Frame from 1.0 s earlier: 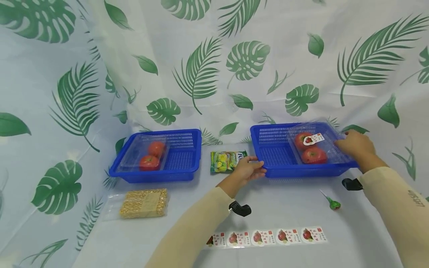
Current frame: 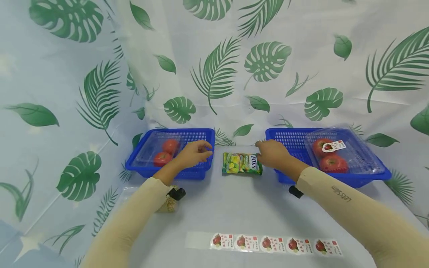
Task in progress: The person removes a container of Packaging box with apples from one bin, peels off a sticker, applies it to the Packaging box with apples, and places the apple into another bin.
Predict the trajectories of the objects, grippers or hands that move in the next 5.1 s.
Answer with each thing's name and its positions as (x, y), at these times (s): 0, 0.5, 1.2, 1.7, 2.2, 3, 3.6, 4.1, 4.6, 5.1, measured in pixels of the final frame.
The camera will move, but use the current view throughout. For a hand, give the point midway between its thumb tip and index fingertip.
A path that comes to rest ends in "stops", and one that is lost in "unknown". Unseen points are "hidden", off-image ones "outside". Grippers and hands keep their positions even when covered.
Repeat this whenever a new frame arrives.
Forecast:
clear plastic box with two apples: (161, 150) (161, 150) (159, 150) (160, 150) (163, 149) (165, 146) (174, 144) (187, 148) (200, 155) (213, 165)
left hand: (219, 151) (176, 143) (154, 143) (156, 142) (158, 143) (159, 136) (167, 135) (173, 134) (184, 135) (191, 147)
right hand: (263, 150) (218, 154) (188, 157) (181, 159) (181, 160) (185, 151) (198, 143) (214, 145) (232, 154) (249, 163)

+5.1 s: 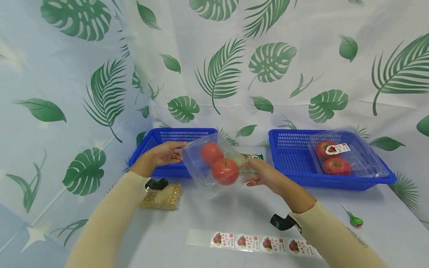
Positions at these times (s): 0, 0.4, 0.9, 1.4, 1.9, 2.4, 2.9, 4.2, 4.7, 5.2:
clear plastic box with two apples: (216, 164) (227, 173) (236, 186) (241, 197) (243, 196) (242, 193) stops
apple label sticker: (222, 240) (222, 240) (222, 240) (222, 240) (222, 240) (222, 240) (222, 240) (222, 240) (222, 240) (235, 233)
strip of apple stickers: (261, 243) (261, 243) (261, 243) (261, 243) (261, 243) (261, 243) (261, 243) (261, 243) (252, 242) (282, 239)
left hand: (194, 146) (201, 160) (206, 181) (214, 197) (216, 200) (218, 197) (220, 198) (215, 232) (220, 238) (234, 233)
right hand: (251, 163) (265, 162) (276, 165) (272, 175) (270, 175) (271, 172) (272, 173) (280, 195) (253, 225) (242, 236)

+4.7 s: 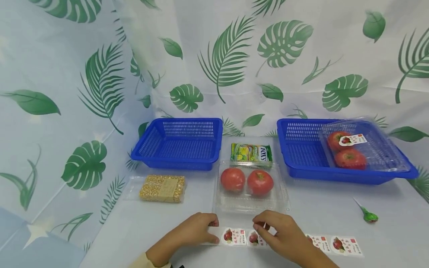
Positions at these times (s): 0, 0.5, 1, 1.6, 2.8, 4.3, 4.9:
apple label sticker: (233, 236) (241, 230) (244, 229) (250, 225) (251, 225) (253, 227) (257, 212)
strip of apple stickers: (259, 239) (291, 238) (297, 240) (298, 237) (240, 225) (266, 229) (270, 229)
left hand: (226, 234) (240, 230) (244, 226) (252, 222) (247, 221) (229, 228) (220, 215)
right hand: (261, 224) (249, 235) (249, 230) (255, 227) (261, 225) (271, 227) (273, 208)

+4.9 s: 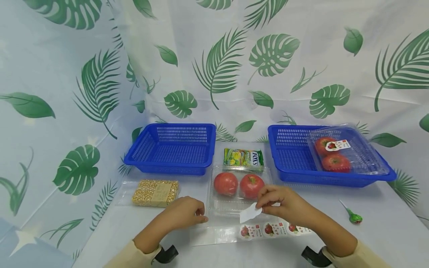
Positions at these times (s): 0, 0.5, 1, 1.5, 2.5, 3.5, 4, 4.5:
apple label sticker: (250, 214) (244, 199) (240, 191) (241, 184) stops
left hand: (214, 218) (239, 200) (244, 188) (244, 180) (245, 179) (246, 189) (247, 185) (241, 197)
right hand: (265, 209) (253, 196) (249, 180) (248, 177) (248, 177) (250, 184) (252, 197) (259, 194)

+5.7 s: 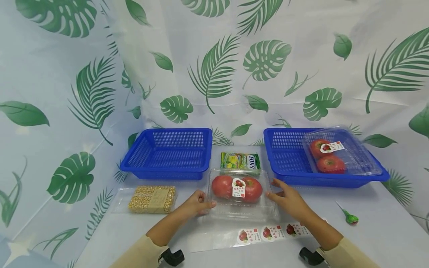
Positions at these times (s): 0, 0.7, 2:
right hand: (276, 185) (277, 197) unknown

